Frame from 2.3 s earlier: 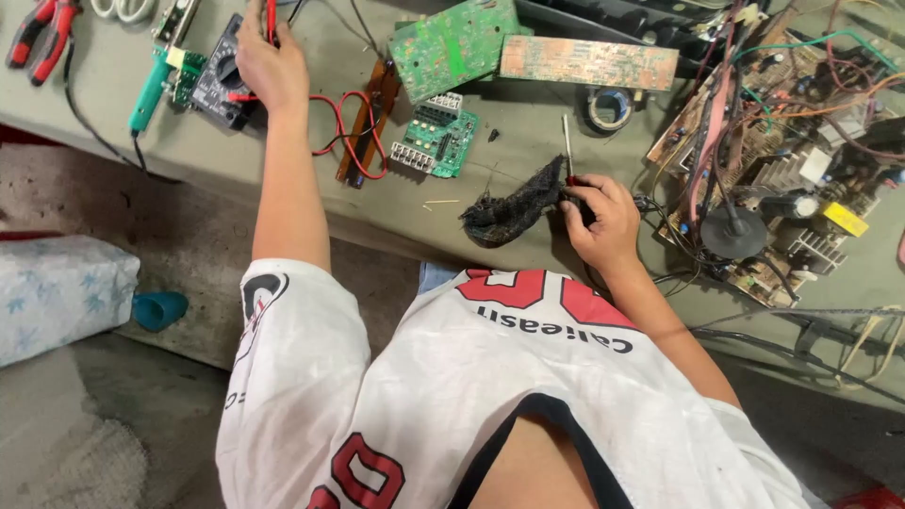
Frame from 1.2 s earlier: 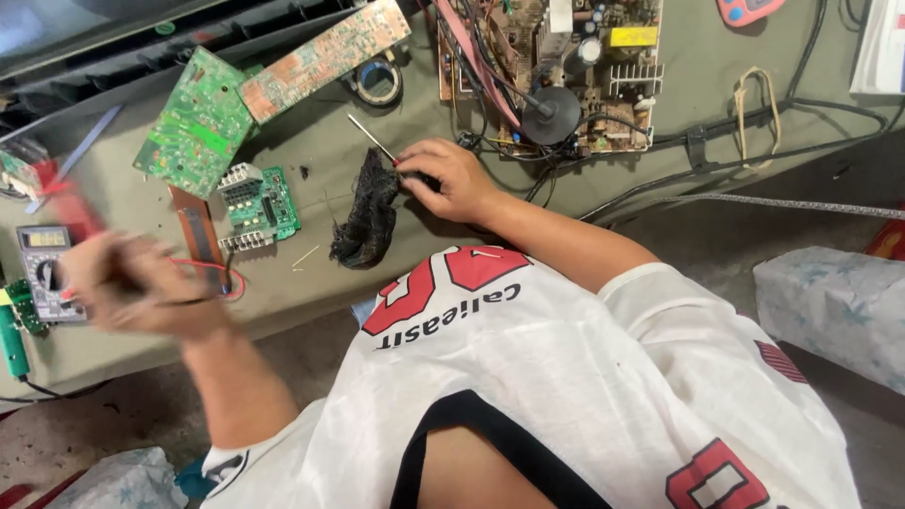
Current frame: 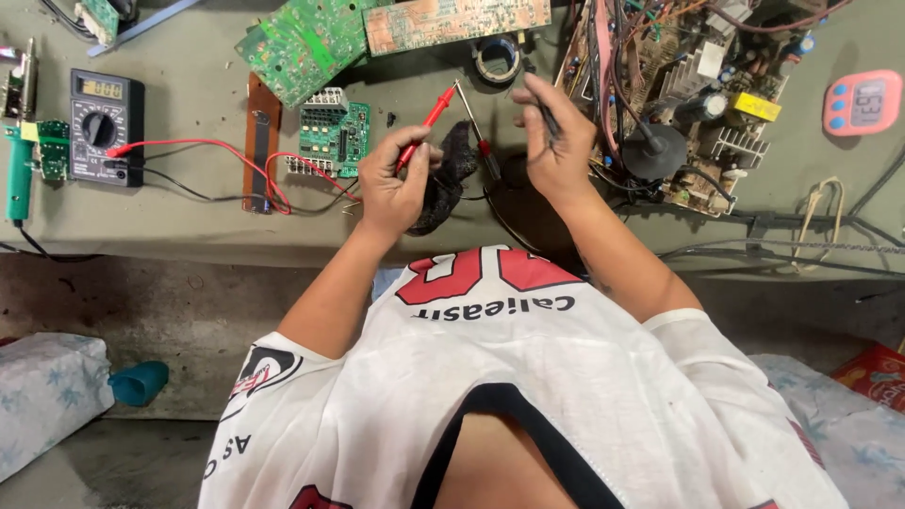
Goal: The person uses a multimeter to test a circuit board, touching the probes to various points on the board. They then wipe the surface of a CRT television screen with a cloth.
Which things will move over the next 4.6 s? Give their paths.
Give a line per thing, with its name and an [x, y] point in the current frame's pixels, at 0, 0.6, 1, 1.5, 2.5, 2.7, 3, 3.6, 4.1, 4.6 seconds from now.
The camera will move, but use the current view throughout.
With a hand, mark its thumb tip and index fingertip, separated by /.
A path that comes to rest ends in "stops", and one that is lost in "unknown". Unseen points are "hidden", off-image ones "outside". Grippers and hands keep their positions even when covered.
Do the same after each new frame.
red multimeter probe: [426, 126] [414, 109] [422, 109] [345, 102] [398, 59] [383, 43] [339, 41] [339, 32] [401, 30] [415, 25]
black multimeter probe: [543, 107] [497, 19] [502, 29] [518, 33] [557, 36] [555, 60] [535, 58] [509, 24] [566, 47] [510, 66]
long copper-colored circuit board: [457, 20] [439, 28] [449, 30] [424, 39] [448, 71] [444, 51] [408, 16] [409, 10] [460, 25] [445, 35]
roll of black tape: [496, 61] [496, 61] [496, 61] [496, 61] [496, 61] [496, 61] [488, 68] [491, 37] hidden hidden
left hand: [424, 147]/[429, 132] [441, 136]/[433, 126] [438, 117]/[431, 83] [362, 106]/[340, 68] [423, 96]/[415, 58] [418, 83]/[402, 50] [388, 59]/[361, 32] [390, 58]/[364, 32] [432, 63]/[418, 36] [431, 67]/[431, 34]
right hand: [529, 109]/[526, 80] [471, 74]/[478, 32] [474, 72]/[485, 40] [499, 47]/[498, 29] [516, 79]/[517, 48] [517, 82]/[532, 45] [486, 105]/[498, 62] [486, 62]/[479, 44] [516, 89]/[519, 75] [487, 116]/[482, 91]

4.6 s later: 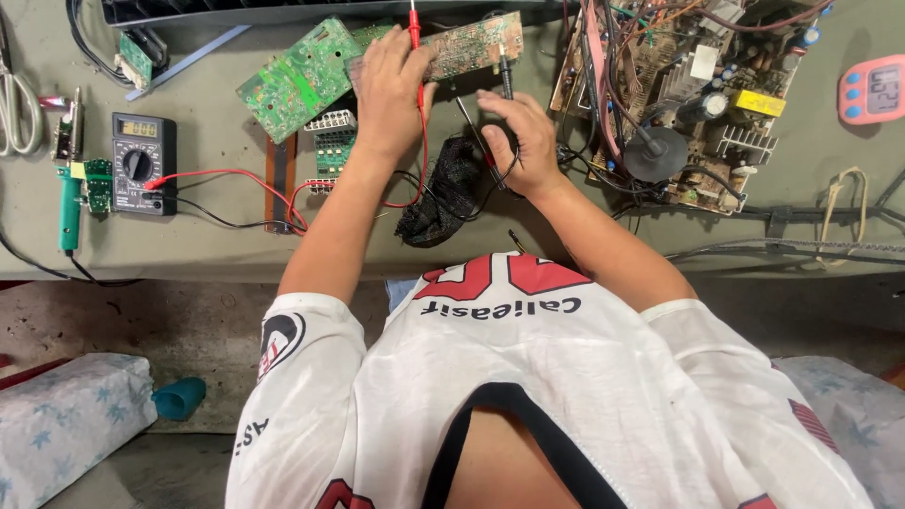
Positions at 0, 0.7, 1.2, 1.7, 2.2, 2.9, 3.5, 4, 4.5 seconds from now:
red multimeter probe: [416, 45] [405, 126] [402, 120] [406, 120] [405, 123] [410, 120] [410, 122] stops
black multimeter probe: [506, 78] [493, 110] [494, 112] [496, 112] stops
long copper-colored circuit board: [445, 52] [450, 75] stops
left hand: [433, 84]/[431, 53] [419, 118]/[420, 111] [410, 104]/[423, 116] [416, 103]/[430, 112] [422, 104]/[432, 101] stops
right hand: [486, 127]/[481, 103] [474, 102]/[485, 102] [478, 94]/[480, 102] [479, 95]/[483, 104] [481, 88]/[481, 99] stops

